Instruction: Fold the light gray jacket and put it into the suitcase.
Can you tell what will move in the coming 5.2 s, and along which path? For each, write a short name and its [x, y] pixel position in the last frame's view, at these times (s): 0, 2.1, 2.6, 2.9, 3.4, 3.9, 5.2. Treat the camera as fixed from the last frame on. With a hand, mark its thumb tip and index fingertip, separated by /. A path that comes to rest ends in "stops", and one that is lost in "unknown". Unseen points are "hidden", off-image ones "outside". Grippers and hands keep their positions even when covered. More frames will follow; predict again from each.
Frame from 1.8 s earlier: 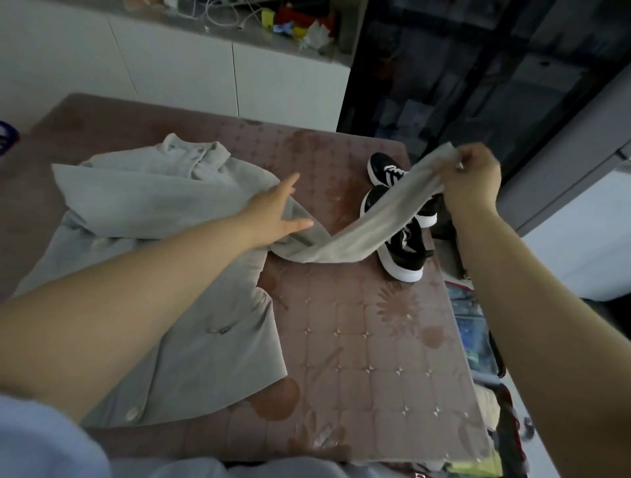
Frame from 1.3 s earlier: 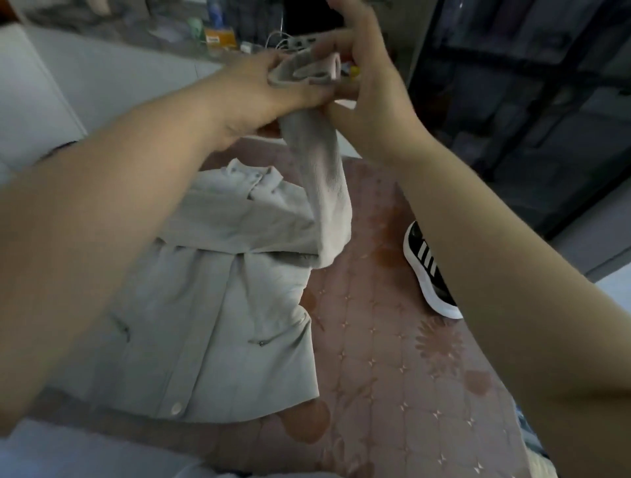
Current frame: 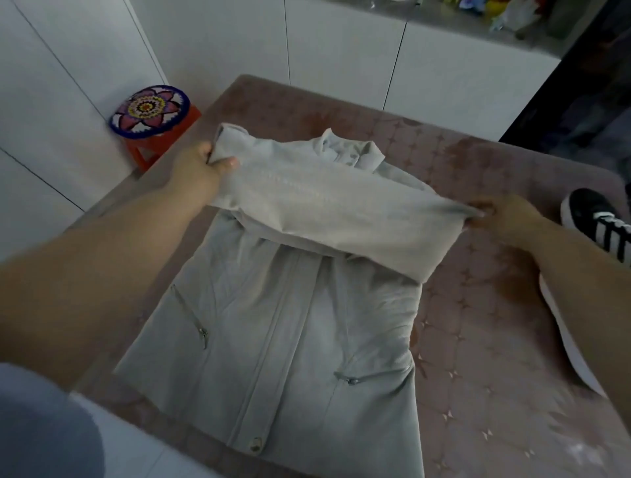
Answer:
light gray jacket: [301, 276] [340, 313] [336, 318] [348, 269] [341, 264] [342, 267] [319, 257]
left hand: [238, 156]/[228, 155] [210, 282]/[225, 284] [257, 238]/[239, 229] [245, 166]/[240, 171] [290, 241]/[290, 210] [287, 227]/[285, 200] [230, 194]/[210, 159]
right hand: [463, 220]/[462, 207] [494, 356]/[467, 339] [450, 298]/[468, 304] [512, 217]/[510, 223] [387, 277]/[407, 244] [398, 238]/[412, 211] [251, 309]/[245, 292]

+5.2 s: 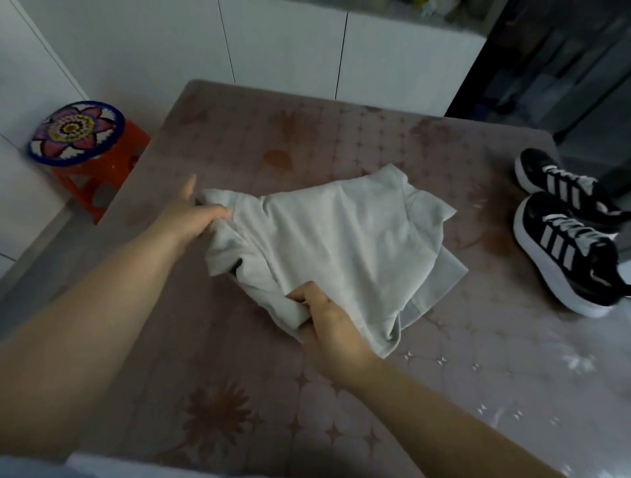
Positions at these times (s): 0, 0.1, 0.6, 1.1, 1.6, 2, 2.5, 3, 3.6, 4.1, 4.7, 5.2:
light gray jacket: [340, 251] [350, 245] [416, 249] [407, 251] [408, 253] [387, 287] [526, 421] outside outside [608, 452] [586, 456] [569, 449]
left hand: [231, 207]/[198, 174] [242, 183]/[230, 156] [409, 222]/[395, 191] [410, 205]/[401, 178] [404, 192]/[352, 193] [360, 248]/[320, 256] [502, 412]/[423, 405] outside outside [576, 435]/[558, 437] [568, 444]/[569, 430] [563, 437]/[557, 414]
right hand: [295, 316]/[283, 301] [333, 298]/[331, 302] [476, 265]/[480, 267] [413, 259]/[425, 230] [441, 302]/[447, 322] [436, 314]/[438, 318] [614, 453]/[585, 421] outside outside outside [605, 458]/[616, 443] [585, 447]/[580, 428]

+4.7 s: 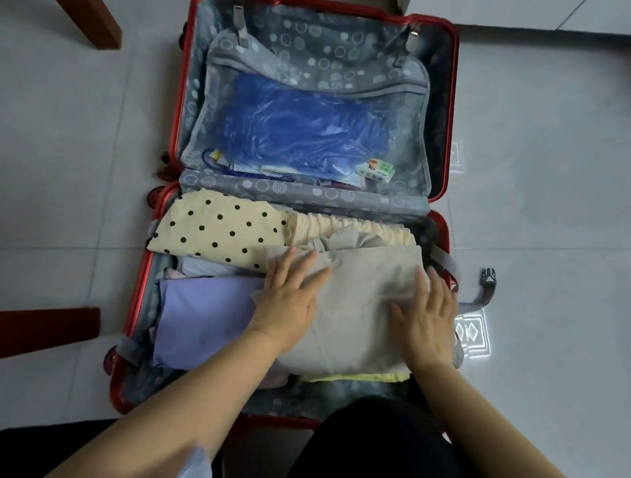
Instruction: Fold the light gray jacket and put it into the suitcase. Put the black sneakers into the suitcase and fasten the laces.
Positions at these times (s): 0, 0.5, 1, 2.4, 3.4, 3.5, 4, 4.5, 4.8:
light gray jacket: [355, 307] [345, 302] [337, 306] stops
left hand: [310, 294]/[325, 266] [329, 284]/[324, 245] [155, 335]/[208, 197] unknown
right hand: [396, 300]/[418, 267] [377, 290]/[375, 260] [351, 357]/[369, 224] unknown

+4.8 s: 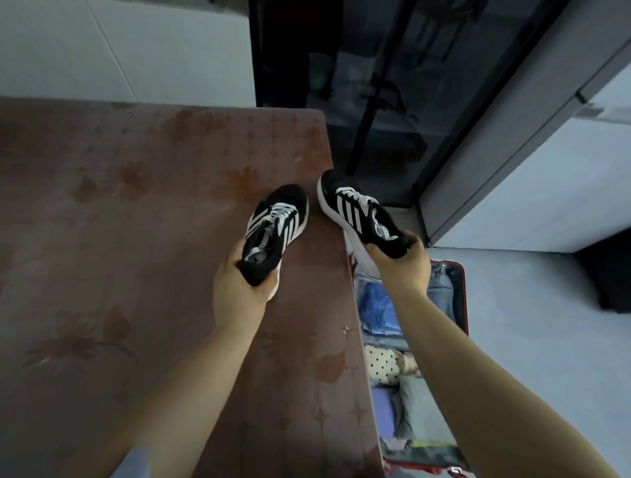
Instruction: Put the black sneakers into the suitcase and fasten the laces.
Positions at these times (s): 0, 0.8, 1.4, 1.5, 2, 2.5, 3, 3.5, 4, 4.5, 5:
light gray jacket: [422, 412] [422, 412] [422, 412] [422, 412] [422, 412] [422, 412] [422, 412] [432, 401] [423, 383] [424, 387] [426, 390]
black sneaker with white stripes: [273, 233] [521, 474] [422, 469] [414, 457] [384, 440] [373, 437] stops
black sneaker with white stripes: [362, 217] outside [531, 476] [506, 464] [477, 450] [461, 449] [444, 448] [443, 449] [439, 444] stops
left hand: [279, 267]/[257, 240] outside outside/[409, 456] [416, 467]/[403, 449] [386, 445]/[370, 424] [364, 433]/[356, 412] [381, 444]/[388, 429] [424, 441]/[432, 428] [418, 424]/[429, 393] [410, 428]/[431, 408] [425, 409]/[426, 386]
right hand: [371, 244]/[392, 234] outside outside [527, 475]/[534, 466] [498, 455]/[496, 438] [480, 450]/[478, 436] [462, 451]/[469, 442] [463, 450]/[466, 436] [464, 446]/[469, 446] [459, 449]/[466, 444] [438, 414]/[447, 387]

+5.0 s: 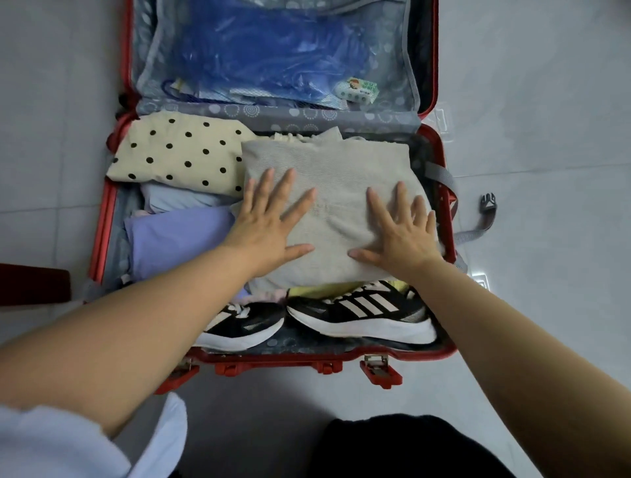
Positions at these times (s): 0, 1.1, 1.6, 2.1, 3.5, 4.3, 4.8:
gray suitcase strap with buckle socket: [94, 299] [94, 299] [94, 299] [123, 287] [162, 217] [218, 216] [214, 213]
left hand: [313, 241]/[312, 184] [204, 199]/[184, 164] [91, 247]/[86, 200] [99, 262]/[118, 282] [120, 235]/[110, 215] [227, 228]/[223, 217] [225, 220]/[231, 219]
right hand: [349, 249]/[372, 187] [205, 207]/[210, 163] [232, 247]/[240, 206] [229, 259]/[232, 204] [165, 229]/[168, 215] [471, 230]/[464, 247] [474, 203]/[469, 200]

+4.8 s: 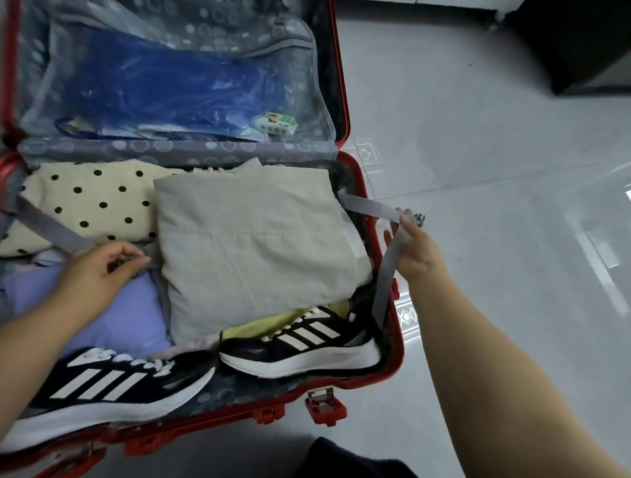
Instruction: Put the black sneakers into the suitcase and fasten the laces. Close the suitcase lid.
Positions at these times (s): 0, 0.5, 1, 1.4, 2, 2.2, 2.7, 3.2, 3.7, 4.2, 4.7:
gray suitcase strap with buckle socket: [123, 256] [103, 254] [85, 256] [82, 260] [100, 256] [101, 265] [58, 247] [106, 267] stops
gray suitcase strap with pronged buckle: [404, 221] [299, 161] [97, 209] [234, 263] [247, 259] [248, 260] [276, 252] [275, 247] [275, 247] [275, 247] hidden
left hand: [138, 263]/[145, 261] [135, 255]/[134, 255] [70, 242]/[75, 251] [69, 249]/[86, 246] [87, 248]/[105, 241] [98, 257]/[111, 251] [130, 277]/[133, 246] unknown
right hand: [394, 218]/[390, 216] [279, 170]/[261, 146] [72, 223]/[81, 203] [100, 271]/[101, 246] [113, 269]/[110, 233] [106, 286]/[107, 229] [150, 289]/[154, 228] [308, 65]/[315, 34] outside outside outside

